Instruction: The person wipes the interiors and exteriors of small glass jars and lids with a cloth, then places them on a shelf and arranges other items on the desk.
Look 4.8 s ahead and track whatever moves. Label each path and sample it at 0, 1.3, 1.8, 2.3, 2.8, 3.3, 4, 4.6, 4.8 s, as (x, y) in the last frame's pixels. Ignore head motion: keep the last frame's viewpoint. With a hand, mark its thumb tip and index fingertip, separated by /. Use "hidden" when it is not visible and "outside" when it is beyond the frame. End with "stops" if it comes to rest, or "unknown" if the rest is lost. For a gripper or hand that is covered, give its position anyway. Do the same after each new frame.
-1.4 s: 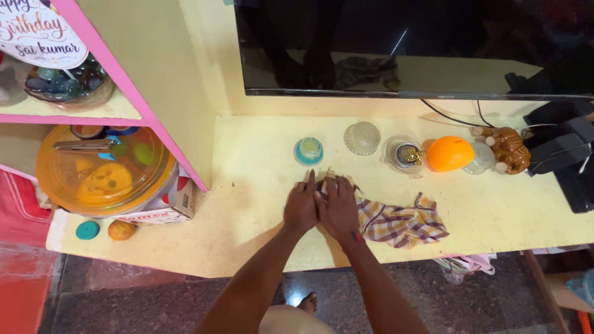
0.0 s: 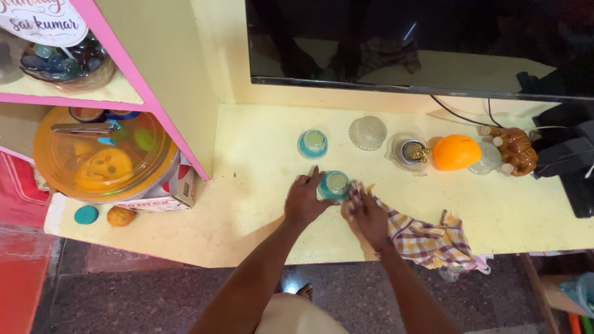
checkered cloth: (425, 239) (395, 222) (393, 208) (396, 228) (396, 232) (401, 248) (400, 235) (452, 206) (420, 196)
small teal glass bowl: (335, 186) (325, 191) (323, 192) (324, 191) (324, 191) (332, 184) stops
left hand: (337, 204)/(319, 168) (334, 206)/(313, 165) (337, 208)/(308, 163) (321, 199)/(312, 164) (332, 208)/(317, 170) (331, 205)/(313, 166) (338, 208)/(317, 170) stops
right hand: (357, 197)/(359, 187) (331, 179)/(333, 171) (336, 177)/(337, 185) (325, 200)/(321, 191) (343, 177)/(340, 173) (344, 203)/(344, 190) (424, 193)/(424, 181) (421, 184)/(412, 181) (429, 197)/(422, 182)

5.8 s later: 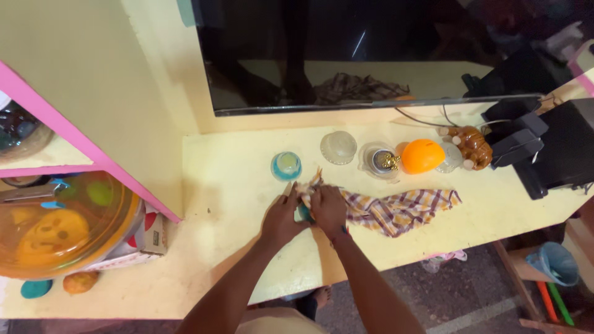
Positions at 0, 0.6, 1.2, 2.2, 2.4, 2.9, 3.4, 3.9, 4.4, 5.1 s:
checkered cloth: (390, 210) (397, 212) (389, 211) (390, 210) (405, 204) (413, 207) (408, 201) (391, 196) (397, 206) (401, 202)
small teal glass bowl: (305, 212) (314, 203) hidden (308, 204) (313, 209) (315, 210) (309, 197) (312, 195) (315, 194) (319, 200)
left hand: (312, 226)/(293, 181) (314, 222)/(294, 183) (306, 217)/(281, 176) (313, 223)/(294, 188) (322, 223)/(291, 188) (311, 212)/(332, 204) (307, 202)/(299, 179) (307, 200)/(310, 180) (307, 197)/(311, 182) (322, 217)/(312, 181)
right hand: (315, 194)/(316, 195) (332, 226)/(333, 211) (298, 202)/(301, 193) (323, 225)/(326, 219) (356, 212)/(351, 208) (380, 216)/(374, 206) (328, 182)/(321, 174) (322, 193)/(320, 181) (328, 221)/(320, 209) (335, 190)/(330, 187)

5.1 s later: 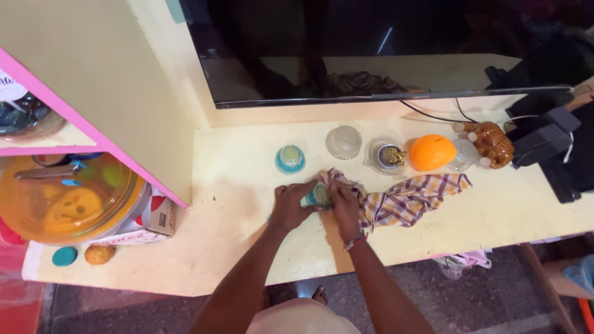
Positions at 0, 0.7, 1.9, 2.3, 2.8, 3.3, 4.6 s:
checkered cloth: (404, 199) (396, 189) (405, 191) (409, 197) (407, 198) (400, 203) (409, 204)
left hand: (321, 212)/(312, 177) (316, 206)/(305, 168) (328, 219)/(312, 173) (318, 209)/(304, 171) (304, 194)/(303, 173) (310, 190)/(314, 179) (319, 207)/(314, 181)
right hand: (336, 187)/(332, 183) (320, 194)/(317, 203) (336, 198)/(334, 185) (337, 219)/(341, 215) (304, 206)/(303, 193) (321, 229)/(319, 223) (334, 191)/(338, 177)

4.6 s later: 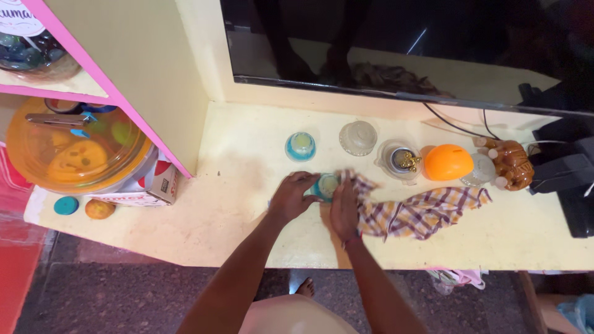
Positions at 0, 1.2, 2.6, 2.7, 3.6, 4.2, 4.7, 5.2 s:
checkered cloth: (413, 213) (413, 219) (419, 226) (422, 227) (416, 226) (411, 233) (408, 235) (441, 241)
left hand: (320, 201)/(319, 175) (313, 204)/(316, 165) (317, 198)/(315, 175) (317, 198)/(316, 175) (320, 210)/(307, 161) (314, 205)/(314, 169) (303, 176)/(310, 164) (319, 196)/(316, 171)
right hand: (338, 188)/(344, 174) (313, 196)/(312, 181) (334, 189)/(342, 175) (328, 203)/(346, 184) (308, 189)/(308, 186) (315, 219)/(329, 204) (301, 209)/(303, 192) (367, 204)/(368, 192)

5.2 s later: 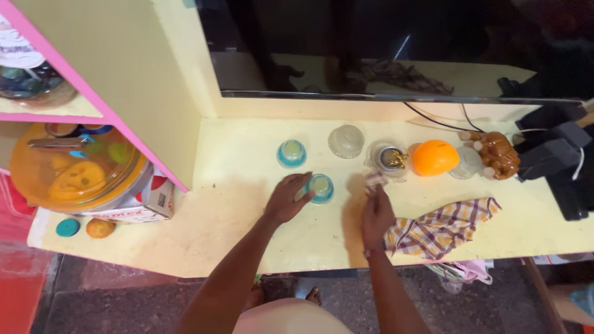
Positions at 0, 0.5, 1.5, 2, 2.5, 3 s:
checkered cloth: (436, 229) (422, 223) (429, 225) (428, 223) (412, 227) (414, 226)
small teal glass bowl: (319, 188) (313, 190) (320, 186) (318, 187) (315, 186) (306, 192)
right hand: (361, 199)/(361, 188) (318, 189)/(320, 178) (350, 183)/(355, 177) (315, 174)/(308, 173) (324, 190)/(329, 181) (311, 183)/(312, 176)

